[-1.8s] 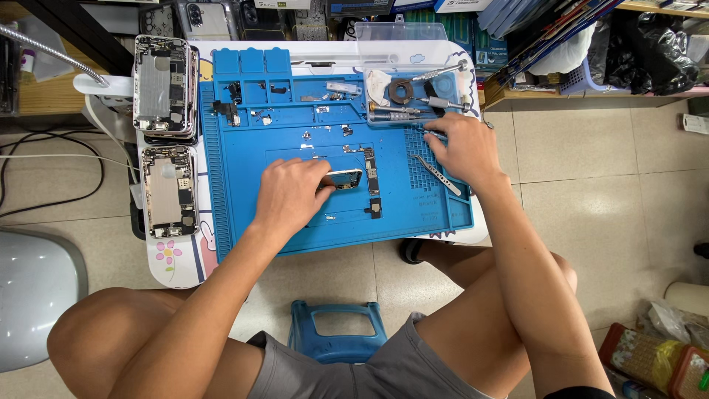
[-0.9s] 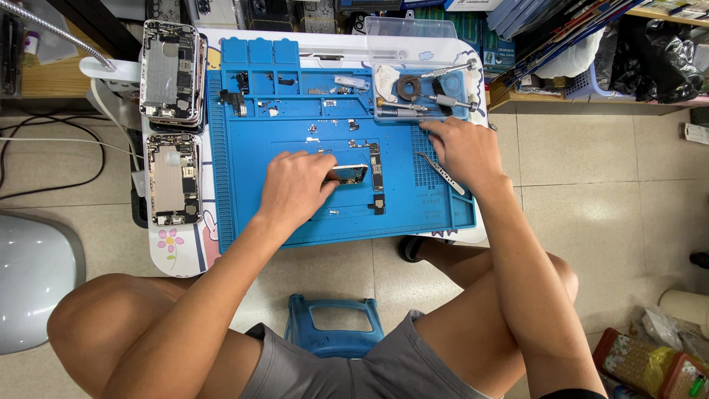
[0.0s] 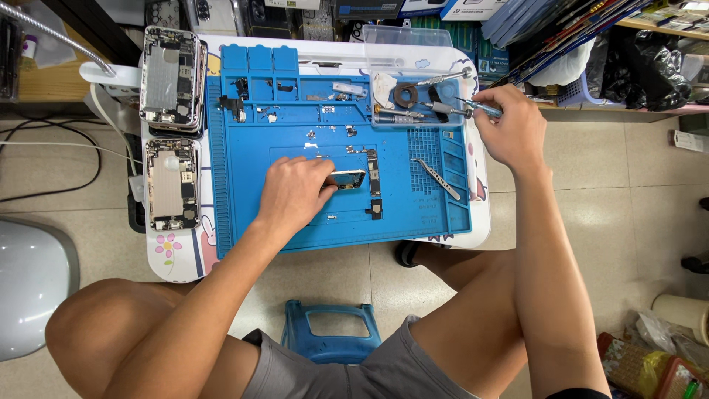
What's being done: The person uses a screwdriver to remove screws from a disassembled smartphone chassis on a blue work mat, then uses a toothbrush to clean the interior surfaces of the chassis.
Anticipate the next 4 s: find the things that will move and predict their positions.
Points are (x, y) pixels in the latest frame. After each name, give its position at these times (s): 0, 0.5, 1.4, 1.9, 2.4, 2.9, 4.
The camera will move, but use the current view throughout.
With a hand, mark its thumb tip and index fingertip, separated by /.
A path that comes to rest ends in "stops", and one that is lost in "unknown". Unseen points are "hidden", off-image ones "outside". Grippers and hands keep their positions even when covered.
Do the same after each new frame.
curved metal tweezers: (439, 178) (439, 178) (439, 178) (434, 180) (367, 192) stops
blue precision screwdriver: (482, 107) (444, 91) (448, 97) stops
left hand: (330, 187)/(326, 184) (331, 186)/(326, 182) (331, 189)/(326, 184) (331, 185)/(328, 184) (329, 186)/(331, 180) (329, 185)/(332, 176) (326, 187)/(335, 169)
right hand: (479, 113)/(476, 102) (446, 97)/(439, 90) (465, 115)/(459, 111) (429, 179)/(433, 175) (367, 192)/(362, 191) (364, 189)/(360, 191) (372, 186)/(366, 191)

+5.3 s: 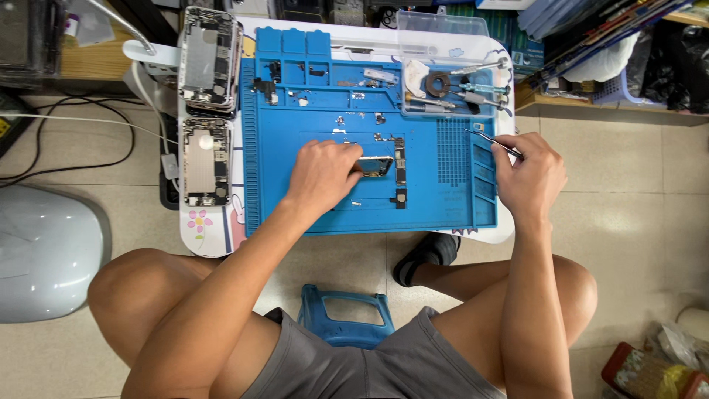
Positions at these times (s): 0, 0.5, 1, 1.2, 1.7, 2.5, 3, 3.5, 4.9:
gold smartphone chassis: (367, 166) (367, 165) (371, 167) (371, 166) (370, 155) (356, 162) (356, 161) (358, 162) (239, 94)
curved metal tweezers: (502, 146) (401, 114) (342, 92) (351, 94) (444, 169) (404, 158) (394, 164) (393, 166) (336, 96)
left hand: (354, 172)/(356, 166) (354, 171)/(356, 163) (356, 171)/(363, 155) (356, 171)/(364, 155) (356, 165)/(360, 158) (351, 177)/(362, 148) (349, 176)/(356, 148) (351, 183)/(360, 155) (234, 73)/(233, 47)
right hand: (498, 148)/(497, 140) (410, 114)/(404, 108) (347, 94)/(344, 90) (354, 97)/(353, 91) (429, 171)/(421, 161) (408, 163)/(402, 159) (393, 164)/(391, 159) (391, 166)/(389, 161) (341, 98)/(338, 95)

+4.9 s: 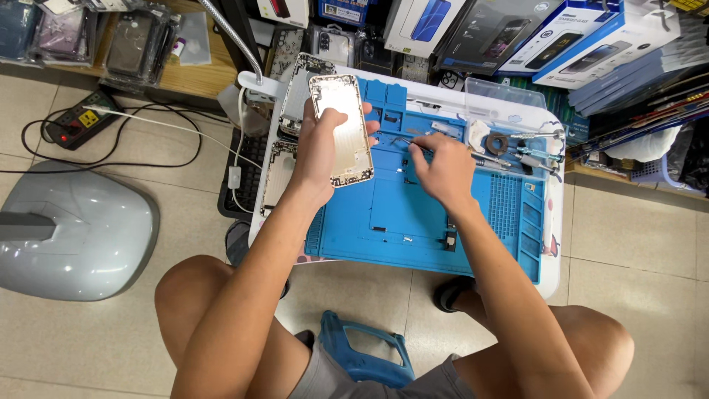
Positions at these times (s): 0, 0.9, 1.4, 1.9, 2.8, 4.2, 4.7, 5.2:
gold smartphone chassis: (341, 130) (394, 161) (442, 185) (418, 208) (418, 207) (425, 207) (416, 207) (414, 207)
curved metal tweezers: (414, 142) (504, 186) (491, 208) (452, 208) (507, 223) (514, 233) stops
blue precision screwdriver: (539, 154) (539, 154) (539, 154) (539, 154) (539, 154) (560, 176) (447, 202) (439, 202)
left hand: (346, 113)/(343, 92) (376, 145)/(383, 130) (432, 186)/(432, 169) (389, 206)/(405, 191) (392, 209)/(392, 208) (390, 205)/(392, 207) (390, 210)/(403, 202) (387, 209)/(403, 199)
right hand: (416, 144)/(412, 140) (506, 188)/(496, 188) (463, 203)/(459, 201) (445, 207)/(438, 207) (501, 225)/(498, 218) (593, 161)/(585, 173) (430, 199)/(440, 198) (424, 201)/(435, 199)

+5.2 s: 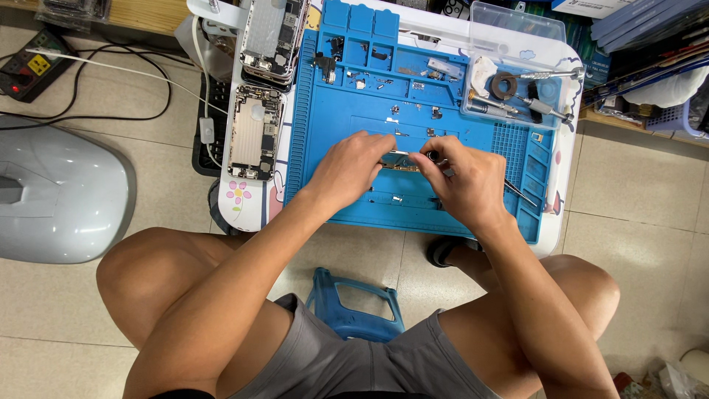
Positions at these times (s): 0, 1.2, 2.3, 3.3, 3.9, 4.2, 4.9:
blue precision screwdriver: (431, 156) (406, 146) (401, 140) (402, 146) (405, 151) (407, 149) (515, 153)
left hand: (373, 164)/(391, 152) (373, 164)/(391, 153) (355, 164)/(391, 142) (374, 165)/(392, 143) stops
right hand: (414, 155)/(426, 152) (411, 140)/(411, 142) (408, 139)/(407, 133) (404, 145)/(401, 137) (401, 150)/(401, 142) (405, 149)/(406, 143) (513, 149)/(523, 146)

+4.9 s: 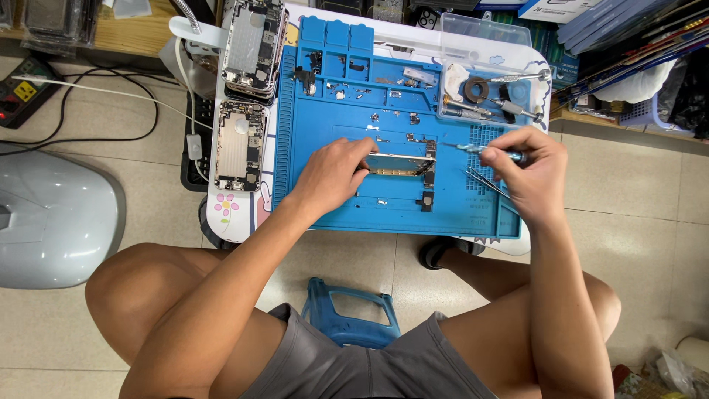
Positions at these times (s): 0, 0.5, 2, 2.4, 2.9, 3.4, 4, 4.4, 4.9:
blue precision screwdriver: (487, 152) (518, 149) hidden hidden (496, 141) (498, 145) (489, 137) (481, 138) (492, 135)
right hand: (484, 148)/(494, 144) (519, 155)/(513, 143) (490, 149)/(476, 137) (499, 148)/(491, 139) (491, 145)/(491, 140) (495, 144)/(497, 144) (489, 143)/(486, 134) (487, 142)/(477, 134) (498, 143)/(491, 136)

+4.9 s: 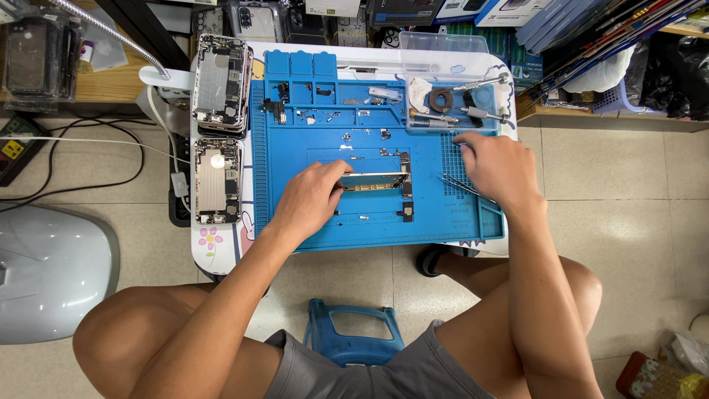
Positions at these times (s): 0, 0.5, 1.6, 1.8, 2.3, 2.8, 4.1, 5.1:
gold smartphone chassis: (371, 182) (365, 183) (341, 185) stops
blue precision screwdriver: (462, 142) (410, 181) (355, 176) (355, 176) (345, 175) (339, 169) (335, 168) hidden
left hand: (336, 190)/(348, 177) (327, 192)/(346, 175) (323, 189)/(342, 177) (323, 189)/(341, 177) (331, 187)/(338, 172) (323, 196)/(336, 165) (331, 191)/(339, 169) (331, 191)/(337, 174)
right hand: (468, 149)/(461, 143) (396, 184)/(383, 179) (345, 178)/(347, 179) (344, 177)/(347, 178) (340, 169)/(342, 170) (337, 165)/(335, 162) (337, 169)/(330, 166) (339, 165)/(336, 163)

